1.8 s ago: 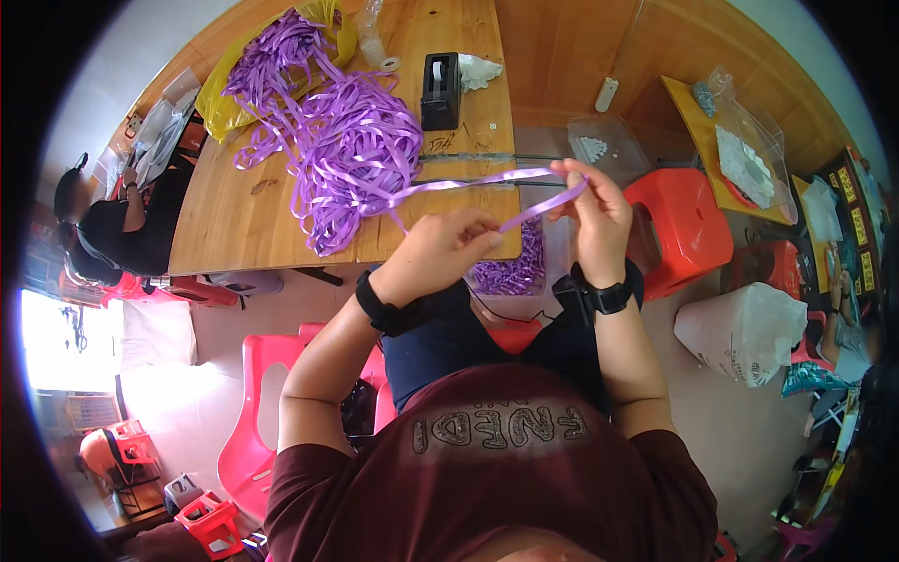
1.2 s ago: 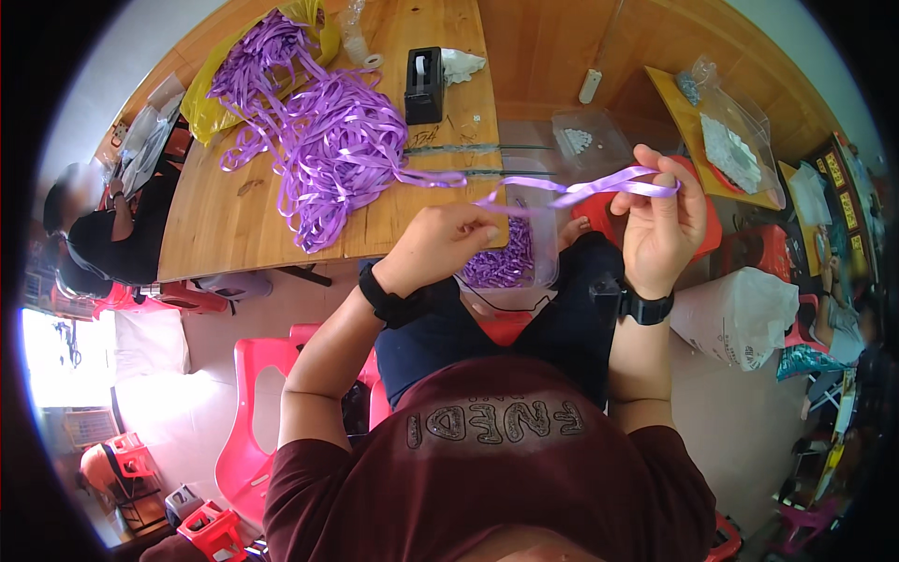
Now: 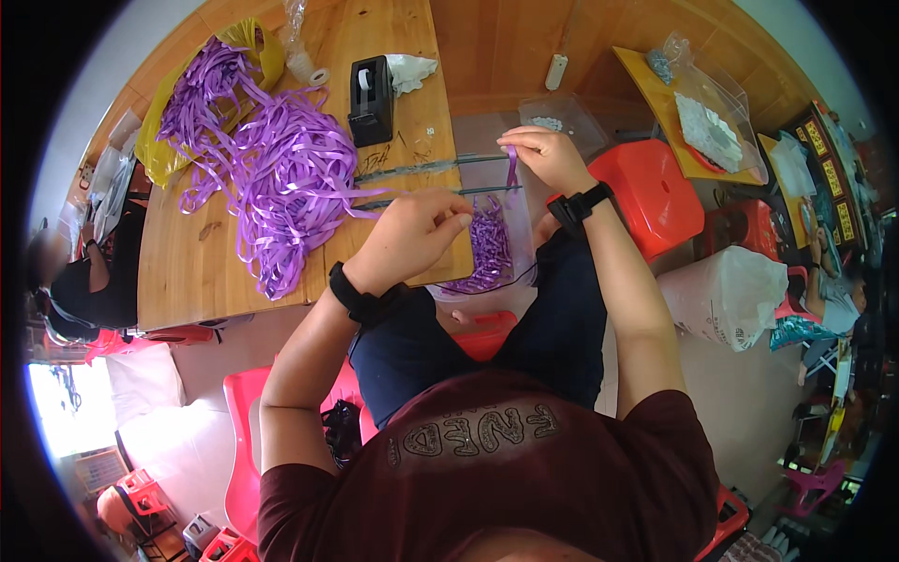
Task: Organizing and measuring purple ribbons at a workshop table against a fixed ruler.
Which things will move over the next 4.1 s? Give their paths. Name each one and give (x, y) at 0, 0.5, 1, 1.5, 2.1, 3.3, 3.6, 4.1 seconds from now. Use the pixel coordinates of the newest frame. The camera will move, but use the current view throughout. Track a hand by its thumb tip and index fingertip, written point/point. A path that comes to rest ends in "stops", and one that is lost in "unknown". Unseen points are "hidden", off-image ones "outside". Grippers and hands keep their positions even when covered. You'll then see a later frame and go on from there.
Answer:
purple satin ribbon: (511, 164) (482, 175) (483, 234) (481, 238) (482, 239) (482, 248) (488, 261) (493, 262)
left hand: (466, 219)/(466, 213) (464, 180)/(477, 158) (476, 200)/(486, 181) (480, 299)/(481, 291) (491, 309)/(483, 313) (498, 313)/(491, 322) (501, 355)/(494, 350) (496, 389)/(511, 361)
right hand: (514, 150)/(504, 142) (469, 192)/(463, 192) (477, 303)/(477, 308) (477, 327)/(471, 334) (485, 246)/(480, 239) (469, 172)/(460, 172) (474, 180)/(466, 180) (499, 259)/(482, 242)

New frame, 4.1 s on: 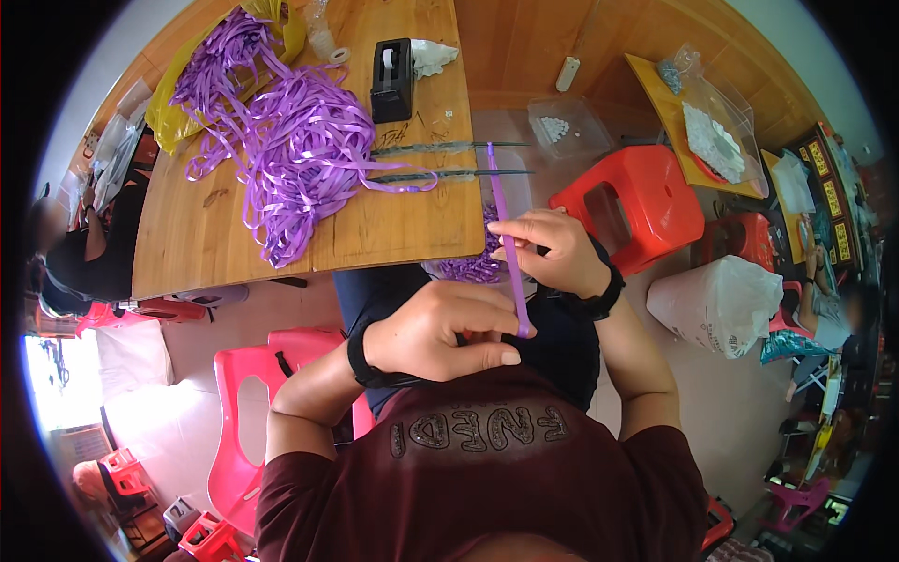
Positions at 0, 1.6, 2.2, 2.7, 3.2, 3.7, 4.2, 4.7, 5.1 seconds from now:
purple satin ribbon: (507, 239) (492, 166) (496, 199) (497, 155) (491, 147) (494, 166) (490, 164) stops
left hand: (506, 363)/(522, 336) (486, 147)/(480, 145) (484, 145)/(478, 145) (478, 127)/(475, 130) (471, 114)/(467, 117) (486, 146)/(485, 146) (484, 146)/(481, 145) (481, 143)/(475, 146) (496, 166)/(492, 188)
right hand: (510, 239)/(496, 221) (478, 196)/(480, 198) (506, 275)/(500, 266) (513, 157)/(505, 132) (486, 124)/(483, 115) (508, 143)/(497, 143) (494, 183)/(484, 179) (491, 184)/(482, 191) (496, 182)/(489, 193)

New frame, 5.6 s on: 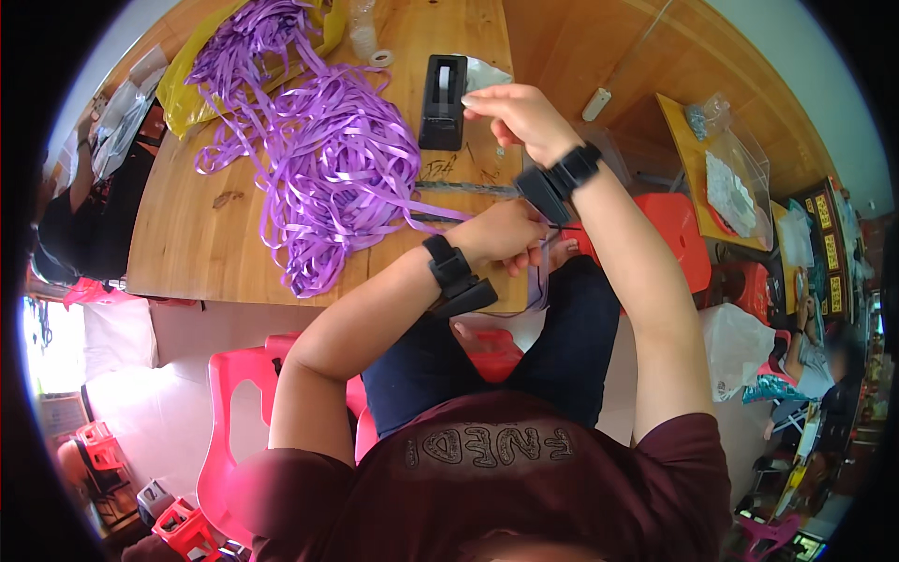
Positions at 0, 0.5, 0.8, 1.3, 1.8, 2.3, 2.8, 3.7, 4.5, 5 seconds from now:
purple satin ribbon: (545, 242) (544, 229) (544, 221) (543, 208) stops
small piece of clear tape: hidden (439, 86) (445, 126) (523, 179) (539, 201) hidden hidden hidden hidden hidden
right hand: (470, 104)/(469, 114) (442, 94)/(450, 101) (448, 126)/(452, 139) (525, 172)/(532, 181) (542, 208)/(551, 205) (553, 204)/(557, 197) (573, 206)/(556, 200) (536, 210)/(515, 207) (554, 210)/(527, 208) (543, 204)/(523, 207)

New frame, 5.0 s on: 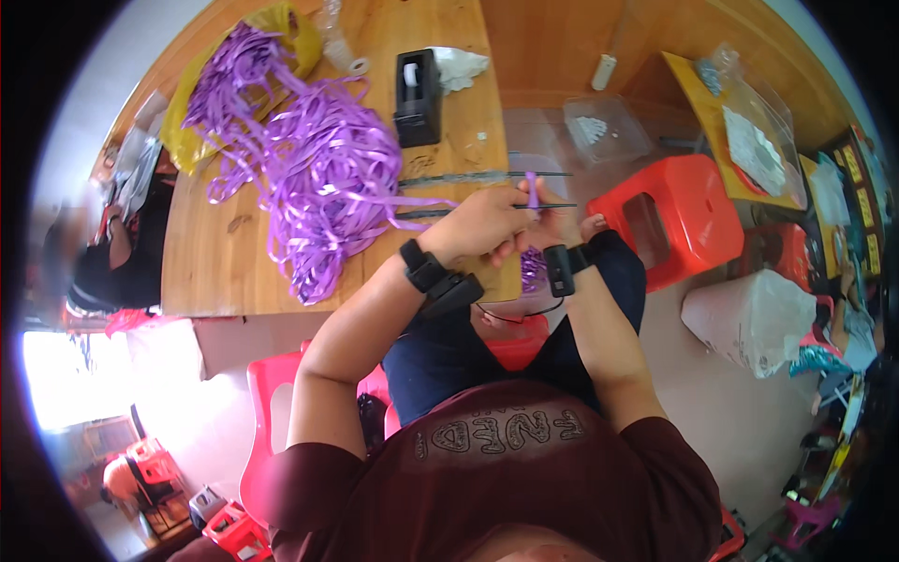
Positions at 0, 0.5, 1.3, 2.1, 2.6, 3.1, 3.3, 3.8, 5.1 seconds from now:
purple satin ribbon: (412, 225) (425, 229) (477, 250) (520, 298) (579, 261) (570, 171) (564, 172) (526, 188) (530, 246)
left hand: (531, 218)/(532, 225) (386, 197)/(388, 175) (432, 238)/(453, 239) (336, 188)/(363, 187) (444, 221)/(460, 225) (551, 347)/(561, 330) (545, 313)/(562, 295) (525, 201)/(533, 170) (520, 340)/(516, 339)
right hand: (539, 183)/(517, 189) (569, 194)/(564, 189) (521, 246)/(510, 219) (574, 275)/(564, 262) (642, 239)/(636, 225) (567, 172)/(553, 151) (554, 159)/(536, 143) (513, 214)/(506, 213) (526, 321)/(520, 332)

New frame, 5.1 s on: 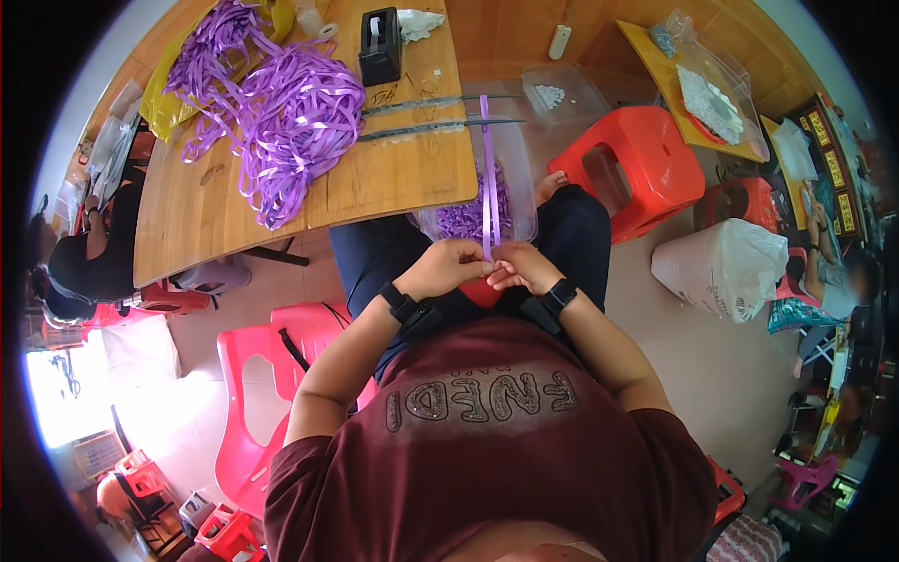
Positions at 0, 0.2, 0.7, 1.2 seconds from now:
left hand: (485, 265)/(482, 266) (482, 253)/(482, 252) (489, 252)/(483, 239) (491, 243)/(483, 246)
right hand: (490, 250)/(486, 265) (479, 265)/(477, 282) (481, 268)/(477, 285) (506, 210)/(500, 207)

